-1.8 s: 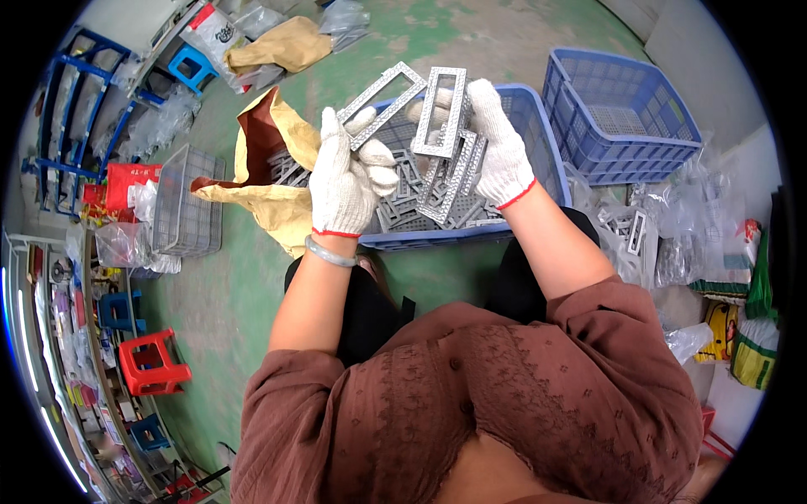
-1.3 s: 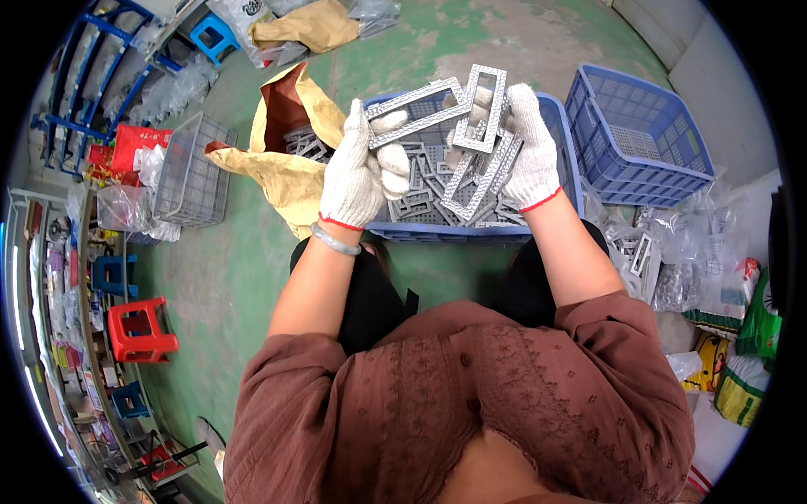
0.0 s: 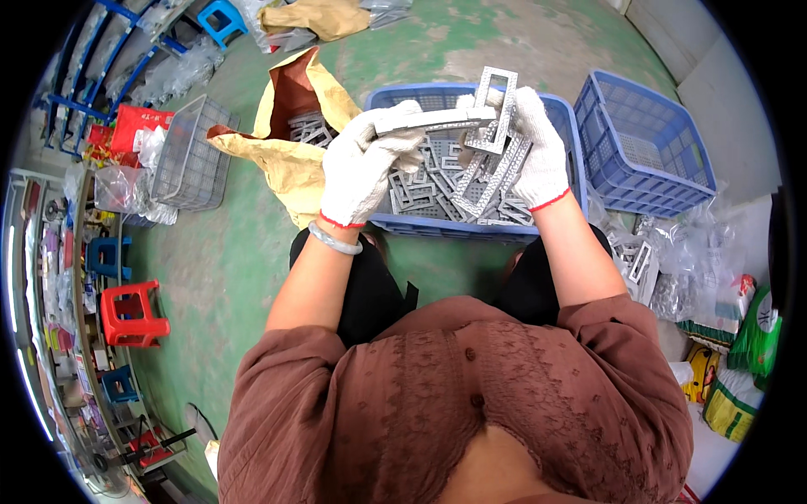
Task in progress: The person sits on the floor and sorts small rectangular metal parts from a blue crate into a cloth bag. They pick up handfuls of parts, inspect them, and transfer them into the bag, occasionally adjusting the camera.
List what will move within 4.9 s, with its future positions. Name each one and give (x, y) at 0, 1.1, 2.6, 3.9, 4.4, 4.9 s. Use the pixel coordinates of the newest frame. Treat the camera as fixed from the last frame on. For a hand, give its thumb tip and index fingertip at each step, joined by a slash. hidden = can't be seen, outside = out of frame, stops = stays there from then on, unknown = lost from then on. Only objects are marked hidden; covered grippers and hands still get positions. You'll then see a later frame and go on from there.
rectangular metal frame: (492, 110) (484, 111) (446, 125) (432, 127) (441, 132) (446, 133)
handful of metal frames: (492, 174) (497, 170) (484, 182) (486, 191) (520, 166) (525, 174)
left hand: (400, 134)/(405, 109) (508, 168)/(474, 118) (425, 148)/(389, 88) (406, 130)/(390, 99) (424, 148)/(412, 104) (413, 145)/(407, 103)
right hand: (529, 93)/(482, 94) (518, 92)/(476, 94) (511, 98)/(460, 110) (507, 105)/(459, 119) (550, 92)/(507, 93) (561, 96)/(516, 97)

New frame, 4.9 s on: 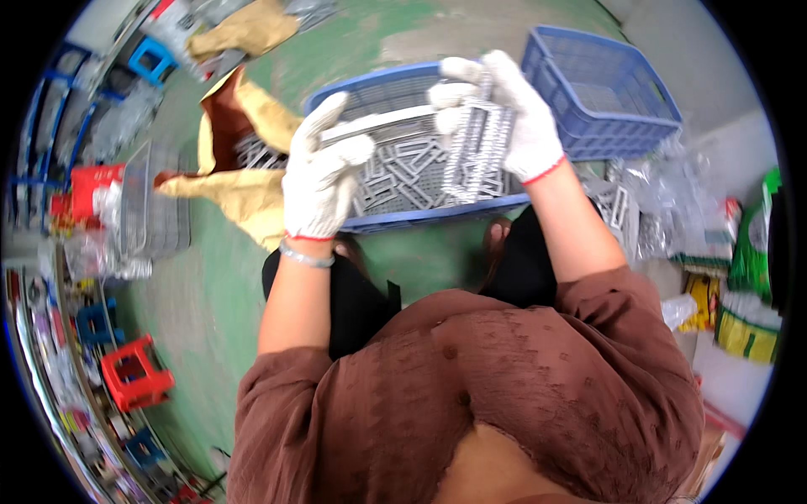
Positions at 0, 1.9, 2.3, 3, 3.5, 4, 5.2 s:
handful of metal frames: (478, 149) hidden hidden (483, 105) (450, 135) (446, 129) (447, 120)
rectangular metal frame: hidden hidden hidden (462, 102) (397, 143) (400, 144) (396, 196)
left hand: (352, 147)/(337, 104) (593, 188)/(594, 193) (665, 150)/(651, 135) (455, 140)/(449, 146) (357, 145)/(392, 151) (380, 168)/(382, 151) (394, 171)/(379, 187)
right hand: (500, 58)/(452, 69) (532, 82)/(509, 74) (480, 46)/(458, 45) (518, 34)/(495, 54) (471, 59)/(412, 79) (457, 60)/(415, 85) (486, 53)/(448, 80)

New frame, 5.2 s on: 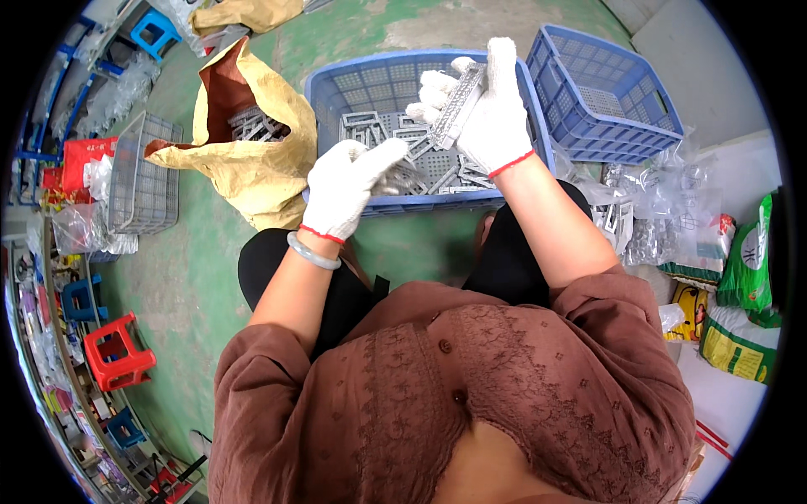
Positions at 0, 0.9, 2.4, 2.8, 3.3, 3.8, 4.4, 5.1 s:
handful of metal frames: (456, 105) (435, 108) (415, 116) (416, 120) (412, 125) (409, 121) stops
left hand: (398, 150)/(380, 166) (432, 154)/(399, 158) (394, 149)/(364, 154) (386, 147)/(362, 154) (370, 145)/(356, 145) (377, 147)/(353, 143) (370, 132)/(349, 145) (347, 119)/(366, 114)
right hand: (504, 43)/(461, 65) (493, 59)/(438, 75) (474, 67)/(427, 78) (475, 76)/(430, 81) (472, 86)/(431, 90) (471, 80)/(428, 86) (454, 79)/(414, 89) (457, 82)/(414, 89)

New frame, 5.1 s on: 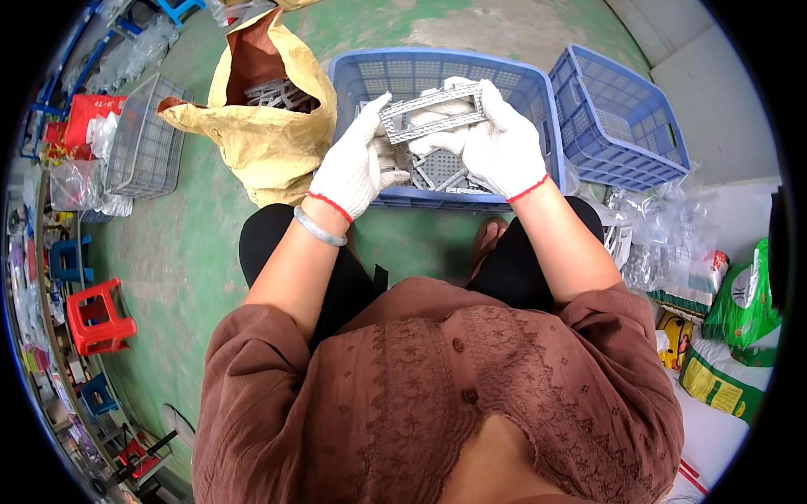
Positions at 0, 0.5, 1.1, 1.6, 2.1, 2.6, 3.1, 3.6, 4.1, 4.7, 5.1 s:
handful of metal frames: (434, 113) (427, 139) (406, 131) (222, 25) hidden hidden hidden hidden hidden hidden hidden
handful of metal frames: hidden hidden hidden hidden hidden (464, 117) (464, 117) (464, 117) (451, 116) (447, 121) (447, 123)
left hand: (377, 103)/(393, 102) (380, 133)/(388, 109) (382, 139)/(369, 83) (242, 48)/(234, 25) (307, 52)/(298, 40) (406, 185)/(394, 183) (389, 185)/(387, 184) (388, 188)/(391, 181) (392, 186)/(392, 178) (392, 187)/(390, 179) (386, 190)/(385, 182)
right hand: (492, 85)/(449, 84) (482, 120)/(448, 82) (466, 125)/(456, 64) (462, 102)/(457, 78) (465, 112)/(469, 97) (481, 137)/(491, 129) (455, 130)/(477, 125) (461, 124)/(456, 114) (460, 125)/(458, 115) (462, 130)/(458, 117) (464, 135)/(463, 125)

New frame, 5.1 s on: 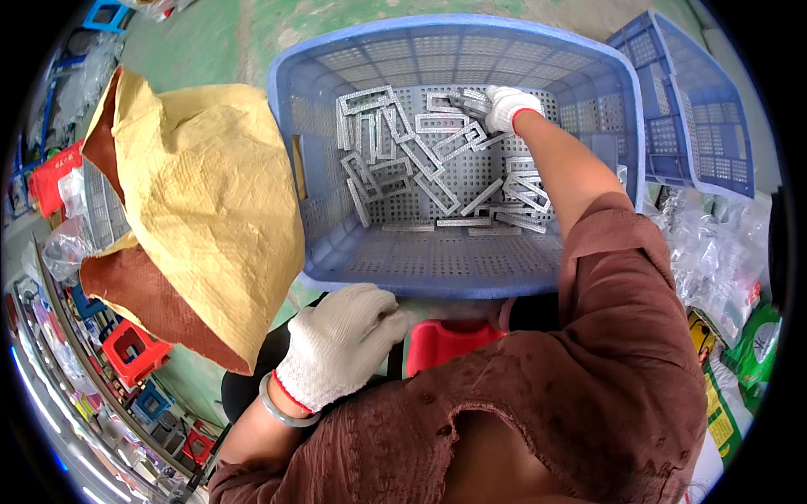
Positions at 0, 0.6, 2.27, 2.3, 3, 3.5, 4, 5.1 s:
handful of metal frames: (472, 105) (499, 124) (613, 468) (614, 470) (729, 374) (733, 363) (728, 392) (702, 410)
rectangular metal frame: hidden hidden (440, 381) (441, 383) (596, 277) (598, 216) hidden (661, 392)
left hand: (393, 326)/(390, 314) (419, 314)/(398, 288) (369, 346)/(396, 366) (369, 349)/(397, 368) (593, 292)/(573, 292) (586, 227)/(574, 216) (675, 263)/(659, 213) (606, 387)/(668, 380)
right hand: (496, 121)/(492, 101) (496, 113)/(483, 105) (636, 395)/(577, 394) (635, 398)/(577, 395) (735, 340)/(735, 331) (743, 333)/(750, 312) (711, 361)/(724, 332) (722, 327)/(717, 320)

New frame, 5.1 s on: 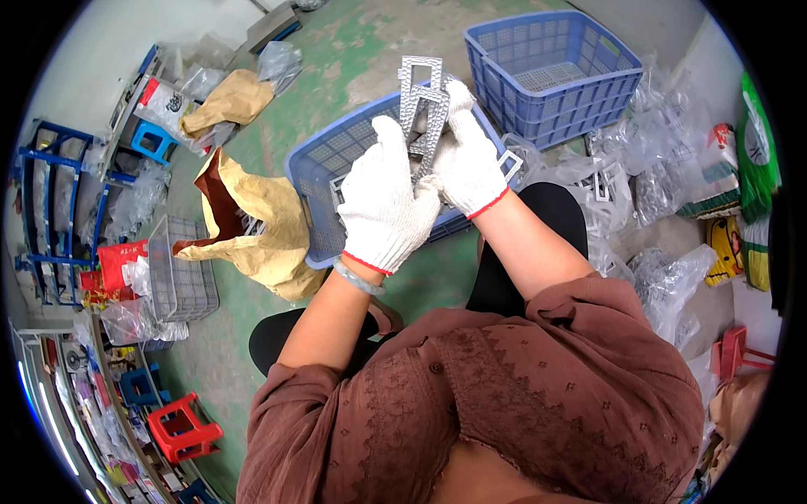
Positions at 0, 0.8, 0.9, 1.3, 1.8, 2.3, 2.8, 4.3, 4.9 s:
handful of metal frames: (424, 107) (446, 103) (441, 105) (433, 114) (426, 120) (421, 124) (417, 123) (272, 364) (271, 349)
rectangular metal frame: hidden (384, 153) (378, 160) (363, 165) (363, 171) (362, 180) (357, 188) hidden hidden
left hand: (428, 176)/(398, 124) (344, 182)/(371, 164) (334, 185)/(367, 168) (310, 181)/(342, 164) (303, 179)/(345, 168) (347, 199)/(316, 161) (334, 214)/(297, 165) (208, 219)/(193, 202) (218, 229)/(208, 216)
right hand: (460, 96)/(420, 97) (436, 110)/(417, 109) (434, 112)/(413, 112) (420, 133)/(403, 124) (416, 137)/(402, 130) (406, 144)/(390, 140) (403, 149)/(387, 143) (338, 345)/(334, 330) (324, 355)/(317, 343)

